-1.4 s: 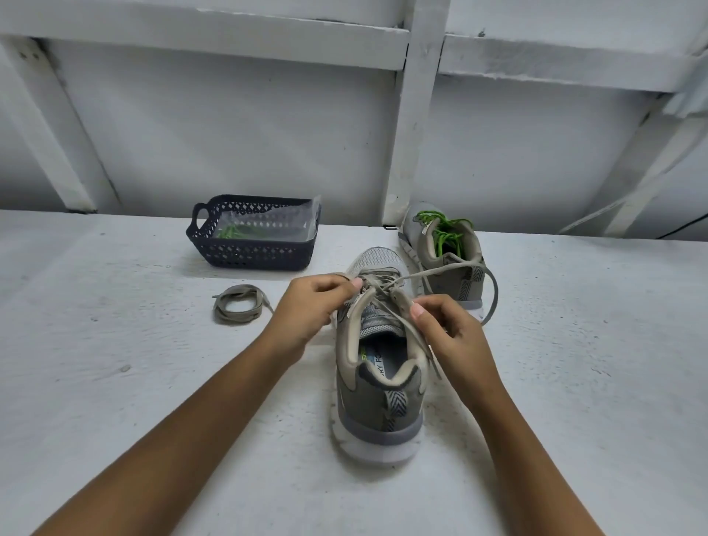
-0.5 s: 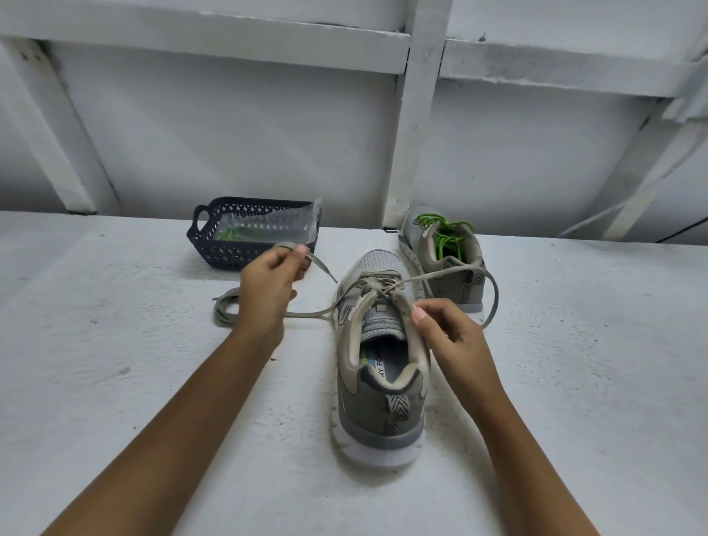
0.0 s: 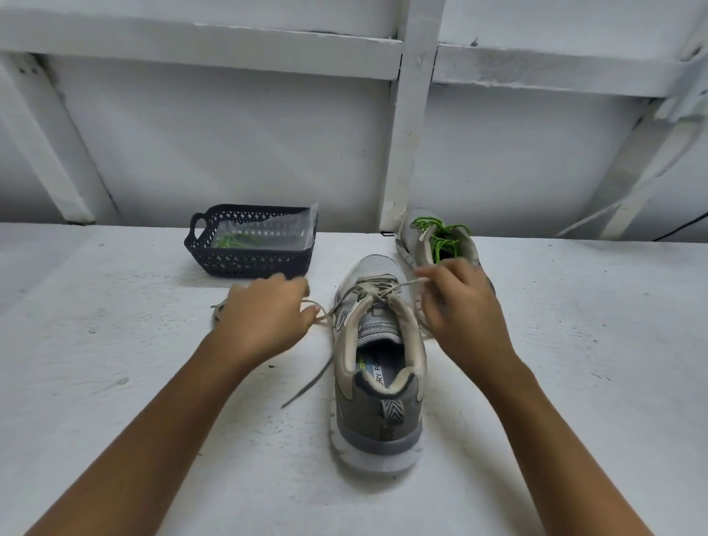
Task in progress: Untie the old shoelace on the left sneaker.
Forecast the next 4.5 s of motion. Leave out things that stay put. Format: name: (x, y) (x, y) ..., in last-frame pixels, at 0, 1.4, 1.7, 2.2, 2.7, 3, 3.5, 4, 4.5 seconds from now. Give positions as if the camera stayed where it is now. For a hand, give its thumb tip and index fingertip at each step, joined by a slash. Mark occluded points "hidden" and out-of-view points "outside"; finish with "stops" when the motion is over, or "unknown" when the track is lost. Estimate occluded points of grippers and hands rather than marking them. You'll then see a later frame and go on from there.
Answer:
gray sneaker shoelace: (376, 290) (381, 300) (378, 295) (379, 293) (386, 289) (390, 286) (393, 291) (396, 289) (398, 286)
left hand: (321, 296)/(308, 286) (364, 345)/(366, 300) (362, 343)/(368, 303) (358, 343)/(362, 304) (358, 339)/(360, 303) (357, 340)/(359, 298) (356, 340)/(358, 308) stops
right hand: (424, 284)/(418, 275) (396, 286)/(394, 301) (398, 263)/(399, 282) (402, 270)/(398, 290) (404, 271)/(404, 295) (429, 250)/(421, 266) (412, 261)/(414, 286) (414, 260)/(417, 289) (411, 268)/(410, 289)

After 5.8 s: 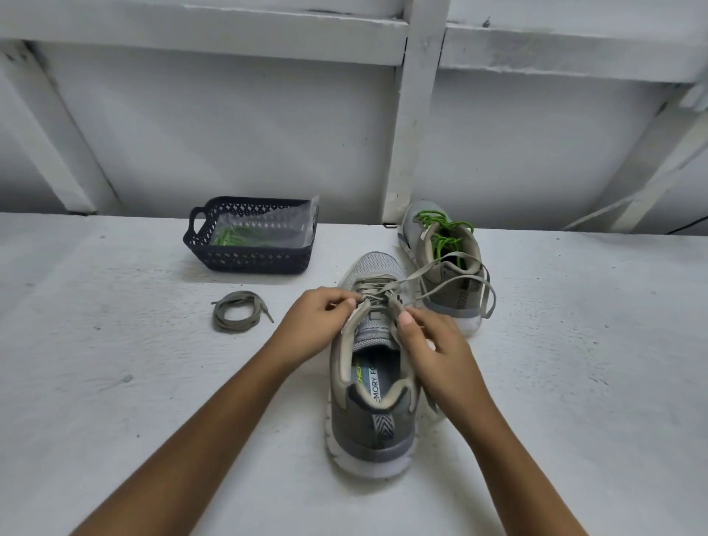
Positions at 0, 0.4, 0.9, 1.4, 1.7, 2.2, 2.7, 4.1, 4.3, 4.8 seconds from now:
gray sneaker shoelace: (389, 287) (388, 286) (388, 287) (383, 288) (384, 289) (385, 289) (384, 290) (376, 288) (375, 288) (376, 299)
left hand: (353, 298)/(365, 297) (361, 273)/(364, 283) (365, 254)/(356, 261) (333, 244)/(340, 257) (364, 287)/(364, 293) (364, 291)/(368, 301) (352, 283)/(355, 296) (337, 294)/(331, 259) (346, 291)/(342, 293) (384, 331)/(376, 327)
right hand: (402, 314)/(391, 313) (399, 315)/(393, 317) (400, 317)/(396, 323) (399, 315)/(395, 324) (399, 316)/(395, 323) (400, 315)/(396, 322) (402, 314)/(394, 322) (418, 287)/(418, 272) (406, 267)/(412, 260) (399, 328)/(401, 338)

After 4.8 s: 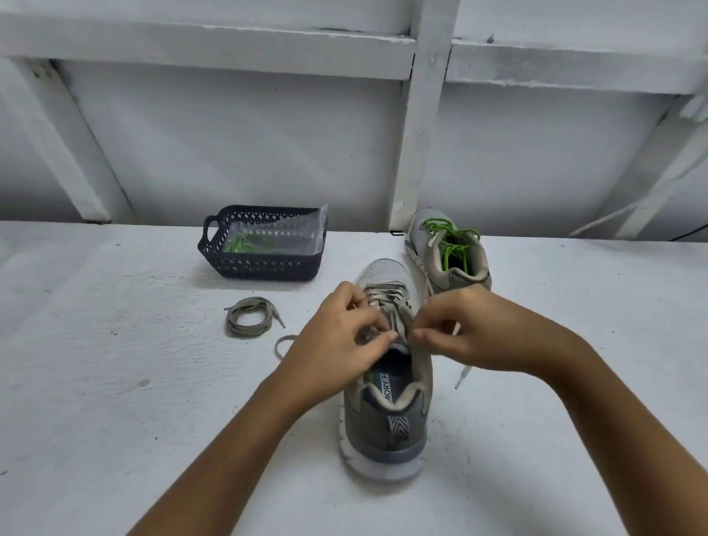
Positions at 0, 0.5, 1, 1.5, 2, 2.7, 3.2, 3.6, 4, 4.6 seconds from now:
gray sneaker shoelace: (388, 304) (388, 303) (388, 303) (387, 303) (390, 299) (395, 295) stops
left hand: (395, 335)/(388, 331) (374, 340)/(363, 294) (374, 341)/(368, 306) (371, 340)/(366, 308) (372, 343)/(369, 314) (372, 342)/(367, 314) (372, 344)/(365, 300) stops
right hand: (411, 332)/(412, 342) (397, 287)/(398, 293) (409, 285)/(403, 282) (401, 292)/(404, 300) (411, 276)/(411, 288) (412, 264)/(415, 283) (431, 239)/(427, 263) (414, 264)/(412, 281) (397, 283)/(404, 302) (401, 286)/(403, 301)

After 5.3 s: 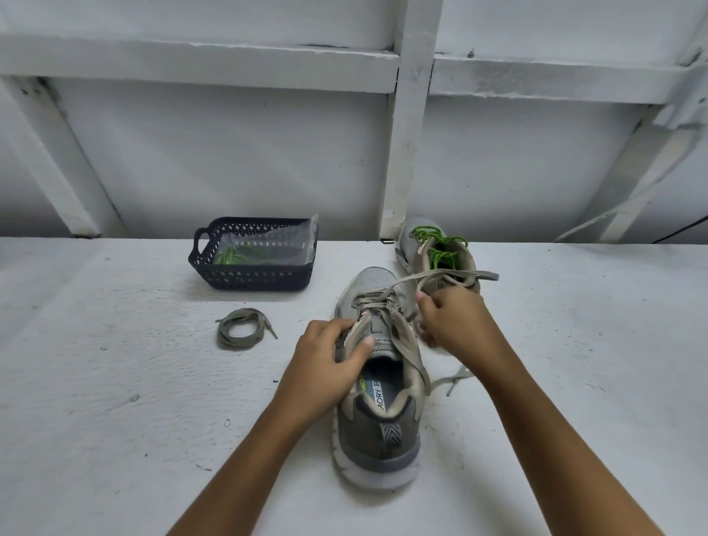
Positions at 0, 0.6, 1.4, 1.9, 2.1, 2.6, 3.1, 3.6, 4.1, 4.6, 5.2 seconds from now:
gray sneaker shoelace: (391, 298) (386, 303) (382, 297) stops
left hand: (371, 334)/(363, 322) (368, 305)/(371, 309) (356, 302)/(359, 300) (351, 267)/(353, 276) (369, 285)/(357, 305) (340, 264)/(340, 275) (335, 266)/(338, 272) (350, 290)/(355, 300) (358, 297)/(358, 308) (355, 300)/(357, 307) (335, 277)/(341, 290)
right hand: (416, 290)/(421, 322) (396, 319)/(398, 320) (395, 321)/(396, 324) (398, 321)/(398, 329) stops

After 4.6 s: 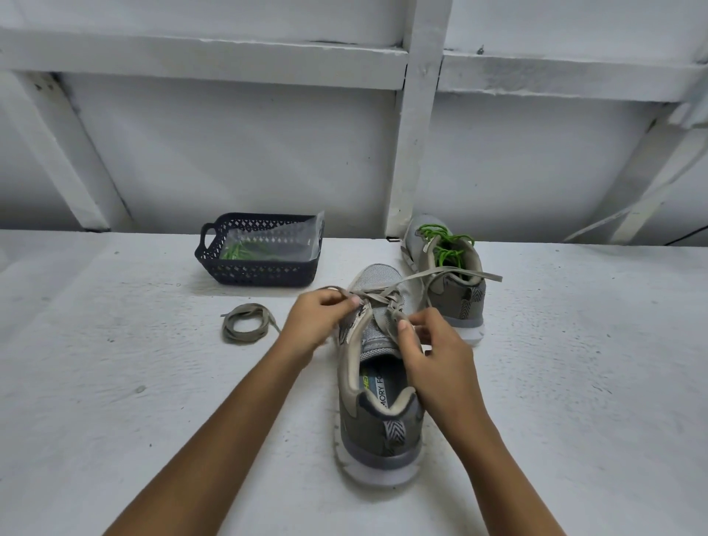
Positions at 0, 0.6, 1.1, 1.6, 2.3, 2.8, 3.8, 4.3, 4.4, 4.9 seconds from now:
left hand: (359, 297)/(361, 304) (340, 273)/(346, 287) (337, 270)/(342, 281) (316, 313)/(314, 330) (363, 332)/(362, 302) (362, 332)/(366, 313) (361, 332)/(367, 322) (360, 331)/(363, 311) (359, 331)/(363, 313) (361, 328)/(362, 302)
right hand: (401, 320)/(400, 329) (401, 320)/(400, 329) (401, 321)/(399, 330) (412, 288)/(406, 275) (412, 288)/(397, 294) (403, 284)/(397, 283) (391, 271)/(403, 266) (424, 259)/(420, 263) (407, 255)/(414, 271) (429, 243)/(419, 261)

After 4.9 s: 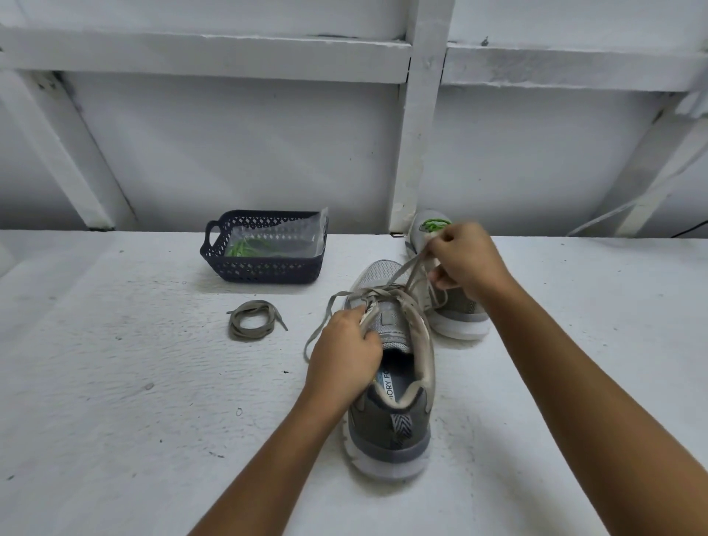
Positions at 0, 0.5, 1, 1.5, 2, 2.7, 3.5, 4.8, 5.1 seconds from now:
gray sneaker shoelace: (395, 288) (394, 292) (399, 289) (395, 292) (399, 287) (403, 287) (410, 282) (398, 290) (398, 290)
left hand: (367, 323)/(368, 297) (367, 324)/(370, 300) (367, 325)/(368, 296) (369, 325)/(368, 299) (369, 323)/(370, 298) (369, 325)/(370, 298) (366, 326)/(369, 304) (373, 259)/(373, 265) (382, 264)/(377, 239)
right hand: (434, 238)/(425, 256) (414, 286)/(419, 303) (431, 237)/(426, 246) (399, 284)/(416, 299) (397, 274)/(415, 300) (408, 271)/(415, 290) (440, 230)/(439, 255) (403, 314)/(397, 318) (404, 314)/(397, 320)

